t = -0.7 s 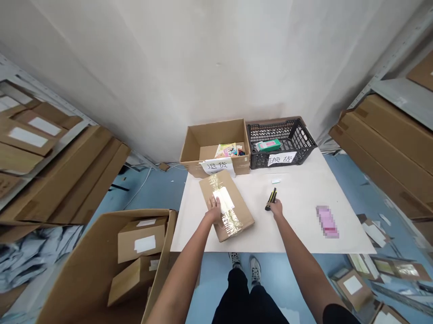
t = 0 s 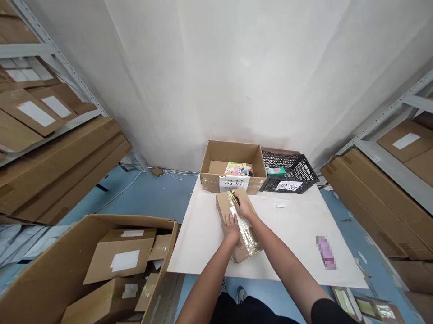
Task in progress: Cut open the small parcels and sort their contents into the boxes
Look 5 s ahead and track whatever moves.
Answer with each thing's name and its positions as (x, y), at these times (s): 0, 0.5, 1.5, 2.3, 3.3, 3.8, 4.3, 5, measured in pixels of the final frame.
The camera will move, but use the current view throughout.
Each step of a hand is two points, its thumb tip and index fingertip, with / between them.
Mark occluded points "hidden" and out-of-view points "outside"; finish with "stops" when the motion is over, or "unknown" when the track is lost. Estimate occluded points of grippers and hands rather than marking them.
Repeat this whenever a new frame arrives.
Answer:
small taped cardboard parcel: (239, 224) (239, 225) (242, 222) (246, 220) (247, 219) (248, 220) (248, 218) (259, 222)
black and yellow utility knife: (235, 198) (233, 199) (263, 258) (290, 210) (289, 229) (292, 240) (287, 233) (281, 224)
left hand: (246, 249)/(236, 214) (237, 249)/(235, 216) (238, 244)/(234, 214) (257, 239)/(248, 223) (264, 239)/(261, 215) (264, 239)/(261, 215) (248, 210)/(243, 201) (250, 223)/(245, 214)
right hand: (236, 203)/(234, 195) (236, 204)/(233, 195) (270, 271)/(261, 254) (286, 207)/(286, 207) (280, 219)/(283, 229) (281, 226)/(285, 237) unknown

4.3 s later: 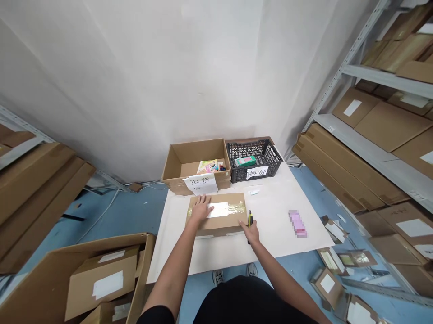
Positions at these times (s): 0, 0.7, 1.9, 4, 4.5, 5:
small taped cardboard parcel: (217, 214) (228, 215) hidden (216, 218) (200, 220) (194, 223)
black and yellow utility knife: (252, 219) (247, 212) (266, 214) (234, 213) (222, 223) (206, 221)
left hand: (214, 207)/(211, 198) (217, 219)/(213, 210) unknown

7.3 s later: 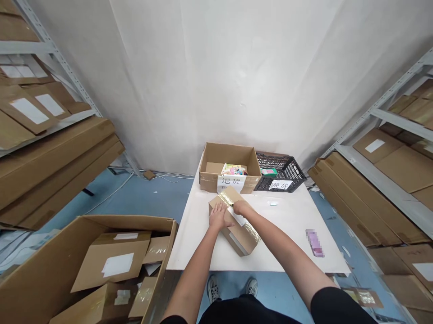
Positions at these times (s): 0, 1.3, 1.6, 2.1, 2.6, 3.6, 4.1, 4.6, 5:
small taped cardboard parcel: (234, 221) (244, 217) (243, 215) (244, 216) (244, 218) (243, 217) (239, 219) (241, 219) (251, 220)
black and yellow utility knife: hidden (278, 216) (277, 222) (278, 219) (280, 228) (273, 232) (260, 203) (258, 215) (278, 208)
left hand: (235, 225)/(226, 205) (251, 226)/(242, 214) (261, 227)/(253, 212) (260, 228)/(253, 212) (260, 230)/(252, 214) (236, 207)/(231, 199) (232, 232)/(227, 224) (237, 233)/(225, 223) (262, 238)/(258, 215)

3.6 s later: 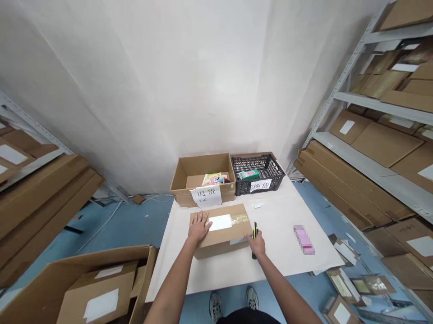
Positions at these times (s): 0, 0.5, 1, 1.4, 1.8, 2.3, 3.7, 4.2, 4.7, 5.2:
black and yellow utility knife: (255, 239) (241, 210) (238, 224) (255, 213) (267, 239) (261, 227) (276, 233) stops
left hand: (211, 221)/(207, 213) (206, 250)/(203, 242) (213, 249)/(202, 241) (238, 250)/(234, 225) (244, 242)/(233, 223) unknown
right hand: (246, 234)/(253, 235) (234, 205)/(240, 206) (229, 228)/(235, 222) (251, 209)/(253, 212) (262, 226)/(264, 235) (257, 225)/(260, 232) (277, 231)/(279, 226) (238, 235)/(244, 220) (238, 232)/(244, 215) (241, 224)/(254, 212)

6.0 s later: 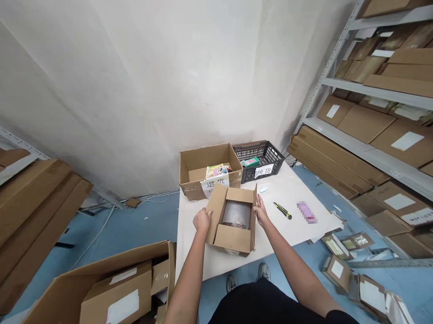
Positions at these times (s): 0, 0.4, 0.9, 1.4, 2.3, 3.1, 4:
small taped cardboard parcel: (233, 221) (238, 221) (235, 224) (227, 222) (223, 229) (228, 235) (229, 235)
blue children's picture book: (236, 219) (236, 219) (236, 219) (236, 219) (236, 219) (236, 219) (208, 223)
translucent plastic wrapping sheet: (237, 212) (237, 212) (237, 212) (237, 212) (237, 212) (217, 220) (219, 222)
left hand: (211, 212)/(207, 211) (234, 222)/(232, 223) (228, 250)/(225, 237) (226, 252)/(221, 244) (226, 270)/(218, 267) (212, 250)/(211, 242) (211, 251)/(212, 243)
right hand: (253, 209)/(258, 195) (266, 214)/(272, 206) (246, 224)/(255, 215) unknown

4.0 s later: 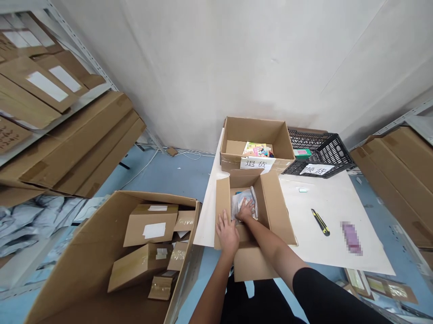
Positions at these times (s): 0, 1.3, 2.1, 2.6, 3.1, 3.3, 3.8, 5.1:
small taped cardboard parcel: (250, 219) (218, 205) (213, 204) stops
blue children's picture book: (244, 207) (297, 216) (306, 208) (344, 210) outside hidden hidden (360, 104)
translucent plastic wrapping sheet: (244, 202) (268, 215) (311, 220) (311, 220) (311, 220) (311, 220) (311, 220) hidden
left hand: (233, 229)/(235, 221) (203, 211)/(206, 204) unknown
right hand: (236, 217)/(246, 198) (272, 223)/(271, 211) (297, 230)/(291, 212) (296, 222)/(290, 212) (348, 207)/(335, 194) (353, 208)/(345, 193) (367, 205)/(354, 188) (300, 143)/(297, 135)

